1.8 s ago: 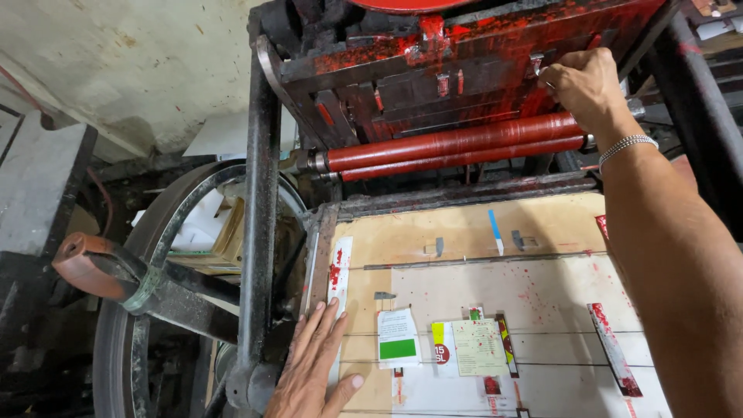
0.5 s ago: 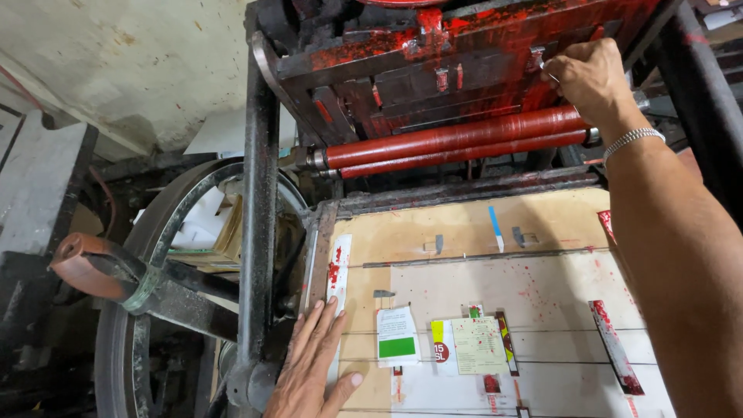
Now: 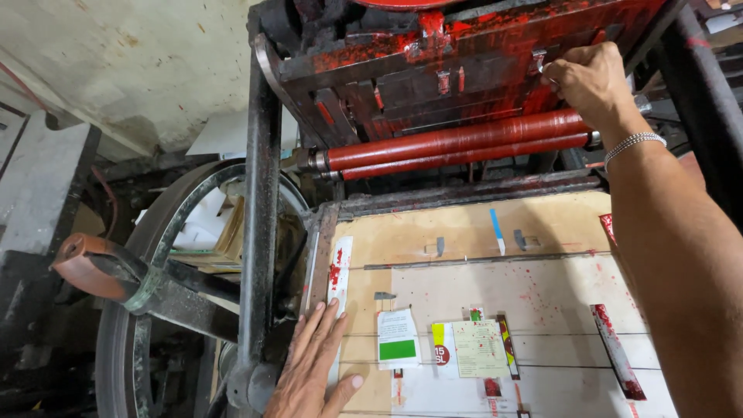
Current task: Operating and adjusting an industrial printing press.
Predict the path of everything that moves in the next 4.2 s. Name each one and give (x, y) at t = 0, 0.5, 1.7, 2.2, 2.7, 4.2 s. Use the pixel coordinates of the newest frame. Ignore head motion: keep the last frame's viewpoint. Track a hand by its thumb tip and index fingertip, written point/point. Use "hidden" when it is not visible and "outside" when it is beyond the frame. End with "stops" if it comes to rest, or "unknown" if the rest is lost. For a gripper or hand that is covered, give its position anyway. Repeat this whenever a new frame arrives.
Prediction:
metal tweezers: (549, 78) (551, 78) (552, 76) (486, 134) (479, 115) (474, 107)
right hand: (550, 66)/(547, 77) (546, 66)/(545, 72) (553, 66)/(549, 73) (470, 117)/(470, 120) (466, 93)/(460, 97) (455, 82)/(456, 93)

